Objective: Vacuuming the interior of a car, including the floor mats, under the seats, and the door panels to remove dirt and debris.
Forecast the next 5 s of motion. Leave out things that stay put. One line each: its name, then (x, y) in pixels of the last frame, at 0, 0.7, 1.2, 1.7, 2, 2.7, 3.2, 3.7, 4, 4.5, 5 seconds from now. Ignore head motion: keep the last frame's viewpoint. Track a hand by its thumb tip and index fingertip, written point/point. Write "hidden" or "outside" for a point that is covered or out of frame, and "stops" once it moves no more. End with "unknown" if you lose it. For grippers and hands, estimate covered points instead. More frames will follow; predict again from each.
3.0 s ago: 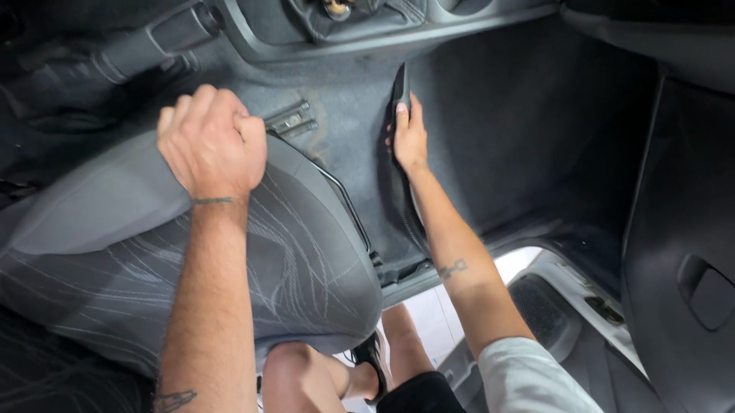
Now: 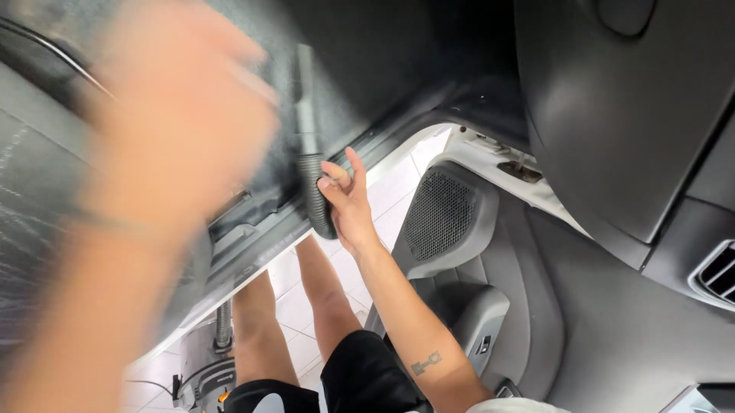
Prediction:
black vacuum hose with crevice nozzle: (309, 147) (400, 142) (344, 151) (356, 138) (338, 158) (351, 109) (332, 230) (364, 108) (294, 152) (279, 149) (314, 139)
left hand: (299, 131)/(293, 112) (400, 184)/(396, 153) (349, 159)/(341, 143) (348, 151)/(353, 136) (329, 161)/(335, 149) (346, 123)/(338, 112) (333, 112)/(330, 118) (352, 122)/(352, 101) (293, 157)/(284, 145) (281, 164)/(273, 146) (316, 151)/(313, 133)
right hand: (324, 183)/(345, 156) (352, 227)/(348, 218) (370, 203)/(381, 192) (376, 163)/(403, 137) stops

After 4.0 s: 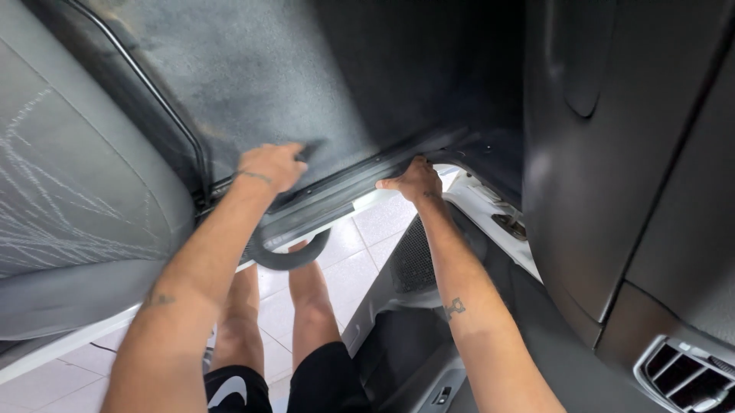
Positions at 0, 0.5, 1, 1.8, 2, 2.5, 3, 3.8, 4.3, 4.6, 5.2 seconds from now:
black vacuum hose with crevice nozzle: (303, 154) (291, 149) (326, 147) (364, 156) (326, 178) (310, 184) (315, 186) (303, 199) (280, 223) (270, 223) (291, 146)
left hand: (299, 159)/(295, 146) (288, 162)/(286, 144) (324, 158)/(326, 141) (345, 165)/(362, 153) (305, 178)/(326, 168) (291, 195)/(306, 178) (308, 196)/(305, 175) (299, 187)/(295, 167) (295, 195)/(281, 165) (290, 185)/(286, 157) (297, 168)/(294, 145)

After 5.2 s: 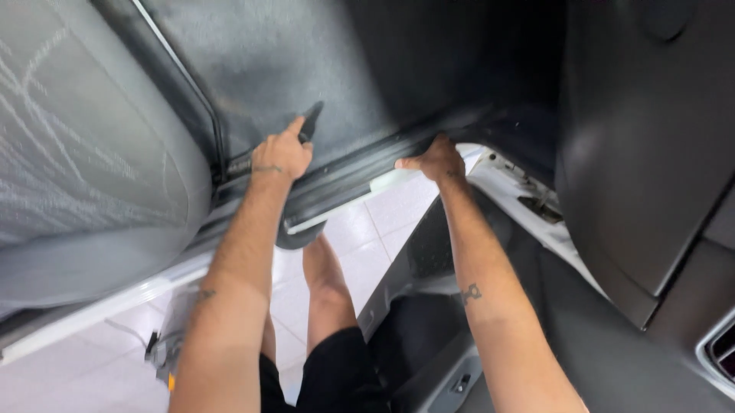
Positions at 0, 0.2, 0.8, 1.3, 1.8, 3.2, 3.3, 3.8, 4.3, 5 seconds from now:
black vacuum hose with crevice nozzle: (307, 130) (326, 142) (352, 116) (317, 102) (337, 127) (313, 174) (294, 166) (280, 160) (259, 162) (283, 159)
left hand: (313, 152)/(310, 129) (325, 146)/(324, 122) (356, 134)/(350, 116) (340, 120)/(311, 85) (351, 139)/(329, 90) (292, 148)/(269, 139) (270, 139)/(245, 130) (285, 150)/(255, 136) (286, 166)/(260, 147) (321, 156)/(300, 145)

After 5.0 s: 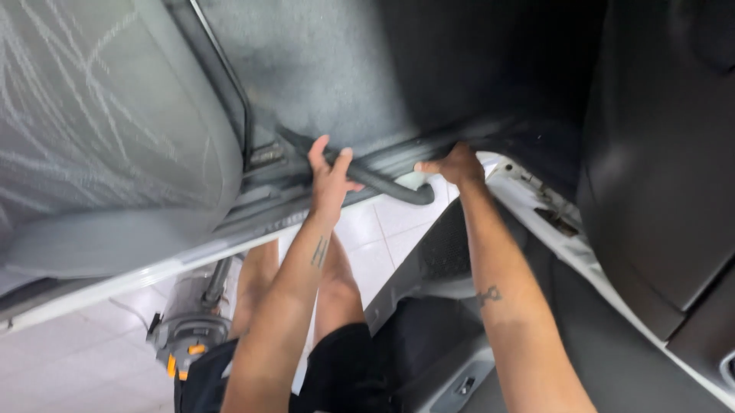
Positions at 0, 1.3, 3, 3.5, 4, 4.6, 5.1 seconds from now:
black vacuum hose with crevice nozzle: (308, 147) (289, 109) (310, 178) (266, 169) (269, 183) (193, 230) (133, 268)
left hand: (346, 147)/(325, 135) (96, 40)/outside outside unknown
right hand: (422, 165)/(446, 150) (283, 131)/(266, 119) (319, 188)/(309, 171) (283, 172)/(281, 170) (287, 196)/(264, 186) (208, 242)/(192, 225) (134, 285)/(123, 255)

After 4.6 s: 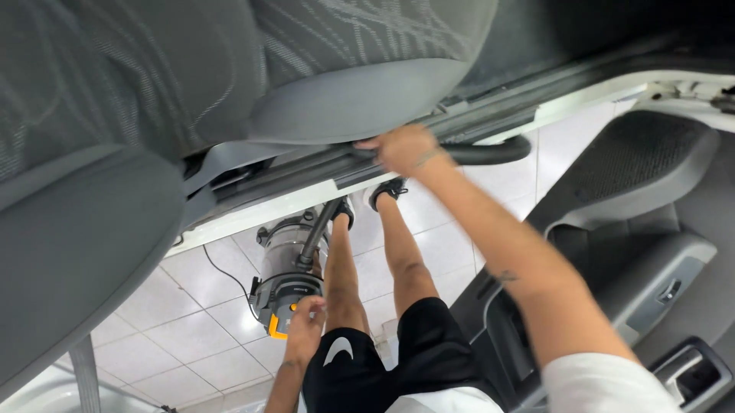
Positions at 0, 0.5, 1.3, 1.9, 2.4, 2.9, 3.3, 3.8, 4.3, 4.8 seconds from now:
black vacuum hose with crevice nozzle: (362, 150) (310, 183) (318, 154) (319, 162) (375, 133) (380, 151) (262, 204) (227, 49) outside (271, 20)
left hand: (323, 311)/(327, 303) (332, 246)/(318, 231) (320, 184)/(322, 153) (323, 202)/(322, 168) (376, 163)/(383, 129) (373, 189)/(366, 155) (269, 241)/(236, 208) (230, 57)/(207, 27) (294, 47)/(245, 21) (309, 59)/(262, 41)
right hand: (379, 159)/(357, 148) (311, 198)/(300, 171) (387, 155)/(389, 128) (390, 158)/(385, 131) (393, 159)/(386, 132) (398, 163)/(389, 131) (396, 170)/(391, 132) (398, 177)/(399, 150) (421, 209)/(423, 189) outside

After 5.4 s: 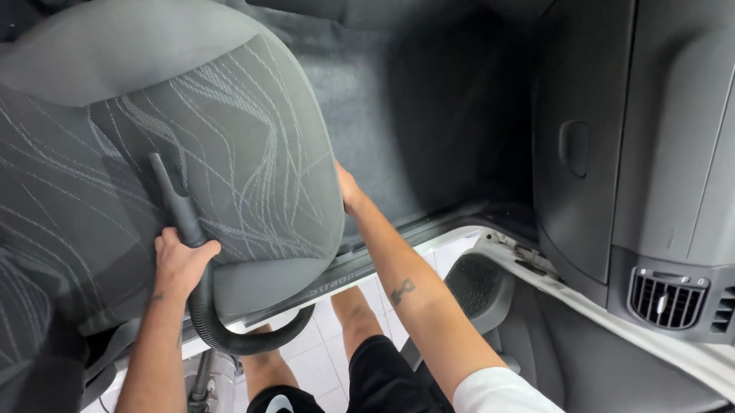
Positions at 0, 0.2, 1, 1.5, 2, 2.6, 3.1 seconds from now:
black vacuum hose with crevice nozzle: (187, 220) (244, 249) (265, 236) stops
gray glove box lid: (577, 143) (577, 143) (577, 143) (577, 134) (515, 150) (494, 156) (578, 148)
left hand: (219, 252)/(181, 240) (257, 272)/(229, 258) (279, 269)/(250, 256) (285, 263)/(257, 248) (284, 264)/(255, 248) (284, 265)/(257, 250) (282, 265)/(251, 250)
right hand: (331, 153)/(326, 156) (327, 180)/(327, 178) (643, 175)/outside (580, 149)/(561, 132) (498, 143)/(488, 142) (404, 212)/(425, 176) (549, 178)/(583, 168)

